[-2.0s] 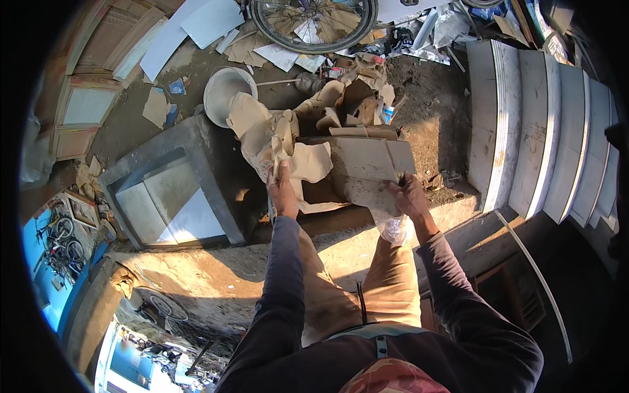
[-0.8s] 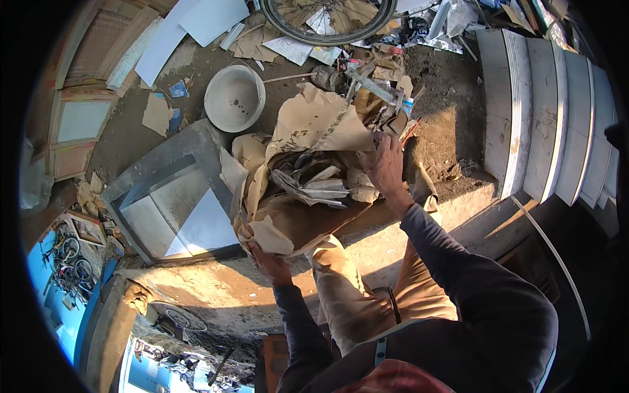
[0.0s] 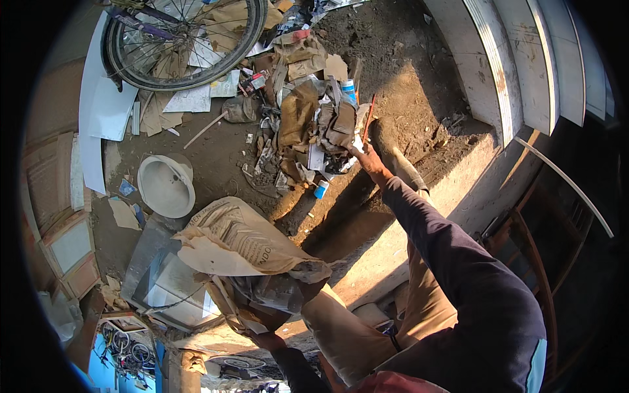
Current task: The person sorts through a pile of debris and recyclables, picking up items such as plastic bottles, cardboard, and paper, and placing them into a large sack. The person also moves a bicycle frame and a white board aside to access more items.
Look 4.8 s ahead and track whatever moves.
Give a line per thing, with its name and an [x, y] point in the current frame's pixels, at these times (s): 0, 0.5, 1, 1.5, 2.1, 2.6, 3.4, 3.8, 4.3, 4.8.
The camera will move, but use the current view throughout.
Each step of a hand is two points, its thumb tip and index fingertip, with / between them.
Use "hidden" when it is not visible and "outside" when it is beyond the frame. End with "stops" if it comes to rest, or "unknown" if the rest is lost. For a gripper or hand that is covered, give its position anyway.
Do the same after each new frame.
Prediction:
brown paper cement sack: [251, 260] [245, 260] [248, 261] [261, 252] [248, 238] [242, 254] [229, 257] [226, 258] [226, 256] [220, 253]
bunch of cardboard scraps with blue sealant tube: [339, 120] [338, 117] [325, 120] [339, 125] [309, 283] [215, 310] [199, 317] [223, 314] [223, 306] [234, 265]
left hand: [264, 326]/[243, 326] [264, 327]/[243, 325] [270, 328]/[248, 323] [267, 321]/[247, 320] [263, 311]/[246, 308] [236, 316]/[230, 305] [219, 309]/[217, 297] [224, 309]/[218, 298] [214, 308]/[210, 297] [211, 309]/[208, 294]
right hand: [344, 147]/[349, 139] [335, 124]/[339, 119] [326, 124]/[325, 123] [350, 129]/[349, 119] [384, 222]/[377, 188] [291, 265]/[260, 244] [259, 268]/[252, 243] [309, 280]/[288, 268] [293, 296]/[279, 286] [275, 270]/[258, 258]

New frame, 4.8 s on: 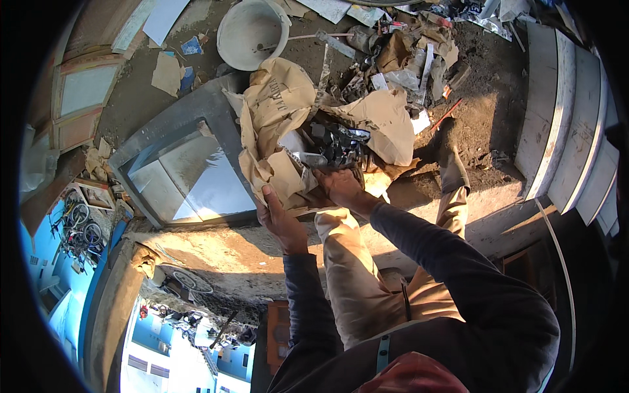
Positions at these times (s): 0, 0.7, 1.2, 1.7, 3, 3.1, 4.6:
brown paper cement sack: [314, 136] [291, 155] [287, 158] [275, 163] [279, 161] [279, 161] [353, 141]
bunch of cardboard scraps with blue sealant tube: [329, 152] [290, 166] hidden hidden hidden hidden hidden
flat rectangular tile piece: [420, 122] [420, 122] [420, 122] [438, 131] [400, 67] [399, 75] [445, 112]
bunch of brown and red paper scraps and strips: [408, 59] [408, 59] [408, 59] [408, 59] [375, 68] [378, 86] [372, 101]
left hand: [265, 190]/[263, 175] [228, 215]/[224, 205] [222, 212]/[215, 209] [216, 214]/[210, 215] [228, 214]/[221, 215] [227, 213]/[221, 214] [424, 162]/[411, 145]
right hand: [327, 188]/[315, 169] [360, 176]/[359, 159] [411, 129]/[410, 133] [427, 137]/[434, 133] [399, 77]/[392, 68] [401, 85]/[394, 75] [432, 127]/[437, 115]

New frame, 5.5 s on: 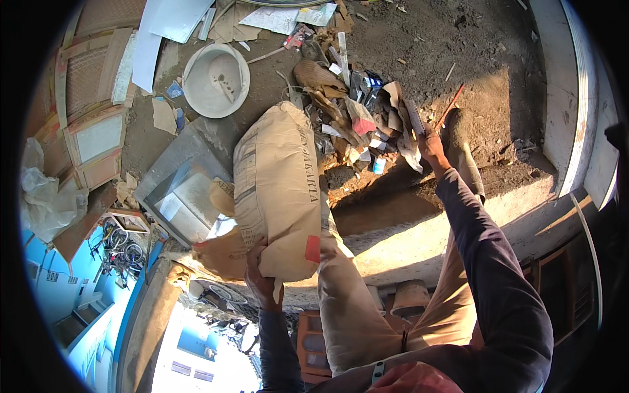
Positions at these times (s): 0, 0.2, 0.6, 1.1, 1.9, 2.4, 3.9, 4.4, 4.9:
brown paper cement sack: [275, 192] [267, 209] [230, 177] [238, 180] [238, 180] [238, 180] [238, 180] [250, 173] [239, 165]
flat rectangular tile piece: [414, 118] [416, 119] [415, 112] [430, 106] [374, 119] [399, 142] [277, 181] [267, 238] [244, 232]
bunch of brown and red paper scraps and strips: [354, 113] [354, 113] [354, 113] [354, 113] [344, 119] [366, 145] [248, 200] [235, 216] [216, 205]
left hand: [279, 254]/[266, 245] [249, 277]/[238, 270] [178, 226]/[178, 224] [324, 179]/[310, 169] [344, 122]/[350, 119] [352, 149]/[375, 140] [230, 204]/[219, 191] [238, 222]/[221, 210] [205, 210]/[202, 204]
right hand: [420, 131]/[421, 119] [419, 134]/[418, 120] [417, 127]/[417, 115] [432, 121]/[435, 108] [380, 118]/[371, 111] [408, 155]/[394, 141] [281, 195]/[270, 176] [260, 226]/[254, 210] [232, 211]/[228, 198]

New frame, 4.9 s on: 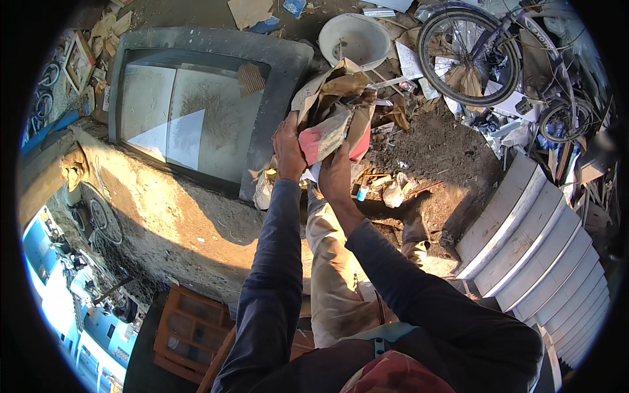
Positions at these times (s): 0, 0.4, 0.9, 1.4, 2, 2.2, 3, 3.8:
brown paper cement sack: [329, 118] [319, 112] [298, 117] [298, 113] [303, 110] [304, 125] stops
flat rectangular tile piece: [314, 172] [300, 153] [309, 158] [315, 156] [318, 151] [327, 167] hidden hidden
bunch of brown and red paper scraps and strips: [329, 133] [303, 109] [315, 121] [330, 113] [333, 120] hidden hidden hidden
bunch of crumpled plastic and paper scraps: [395, 190] [395, 190] [395, 190] [395, 190] [395, 190] [395, 190] [378, 192] [356, 145]
left hand: [300, 124]/[297, 116] [282, 120]/[279, 109] [273, 108]/[267, 107] [268, 90]/[256, 85] [273, 98]/[263, 89] [329, 176]/[314, 162] [368, 217]/[364, 215] [339, 156]/[343, 163]
right hand: [325, 148]/[331, 136] [280, 119]/[285, 108] [332, 168]/[332, 161] [344, 152]/[343, 153] [347, 153]/[345, 144] [372, 188]/[383, 172] [387, 183]/[395, 178] [366, 142]/[372, 130]

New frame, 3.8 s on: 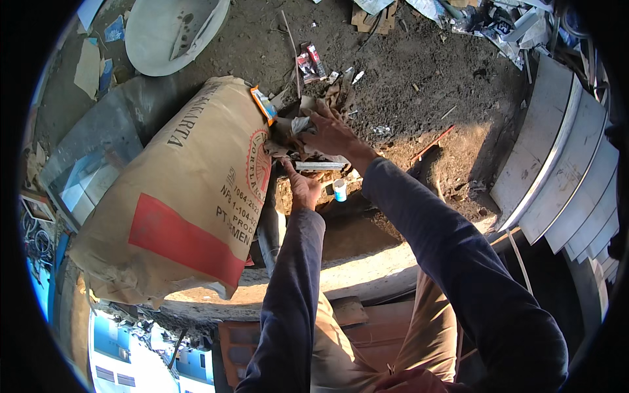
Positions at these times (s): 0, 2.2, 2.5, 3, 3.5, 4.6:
brown paper cement sack: [182, 196] [171, 204] [192, 193] [225, 178] [234, 164] [279, 148]
bunch of crumpled plastic and paper scraps: [298, 133] [207, 240] [215, 254] [247, 231] [237, 245] [331, 164]
left hand: [281, 160]/[299, 156] [208, 261]/[204, 250] [202, 238]/[176, 218] [254, 260]/[236, 261] [279, 203]/[261, 186] [223, 211]/[211, 193]
right hand: [300, 132]/[306, 102] [221, 257]/[250, 230] [276, 223]/[286, 201] [328, 188]/[327, 176] [344, 191]/[340, 180] [378, 141]/[371, 134]

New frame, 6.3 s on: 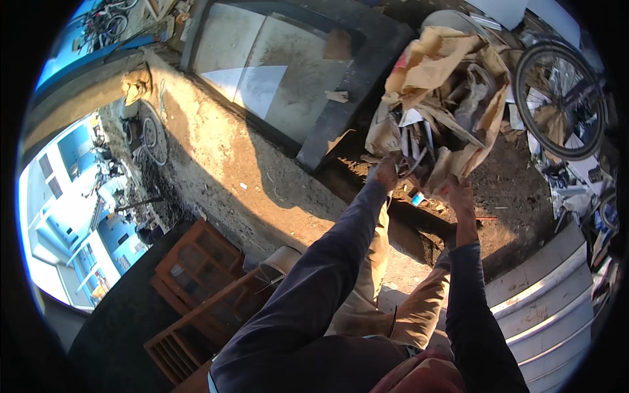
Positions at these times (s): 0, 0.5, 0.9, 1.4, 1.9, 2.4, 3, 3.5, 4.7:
brown paper cement sack: [437, 108] [434, 118] [437, 111] [437, 111] [440, 117] [445, 126] [434, 112] [428, 101] [381, 86]
bunch of crumpled plastic and paper scraps: [462, 103] [461, 115] [459, 117] [463, 116] [467, 125] [472, 130] [468, 115] [465, 105] hidden
corrugated cardboard scrap: [338, 44] [338, 44] [338, 44] [338, 44] [338, 44] [338, 44] [338, 43] [340, 74] hidden
small pale paper scrap: [337, 96] [337, 96] [337, 96] [337, 96] [337, 96] [337, 96] [346, 58] [343, 85] hidden
left hand: [397, 153]/[404, 154] [412, 170]/[414, 168] [403, 180]/[403, 175] [389, 172]/[390, 169] [381, 158]/[385, 160] [344, 112]/[332, 102] [346, 55]/[333, 46] [344, 85]/[344, 79] [382, 135]/[376, 130]
right hand: [451, 173]/[454, 182] [451, 185]/[451, 188] [434, 178]/[453, 162] [414, 164]/[409, 149] [413, 162]/[412, 148] [468, 180]/[493, 166] [427, 182]/[428, 177] [408, 171]/[410, 167] [408, 194]/[416, 199]

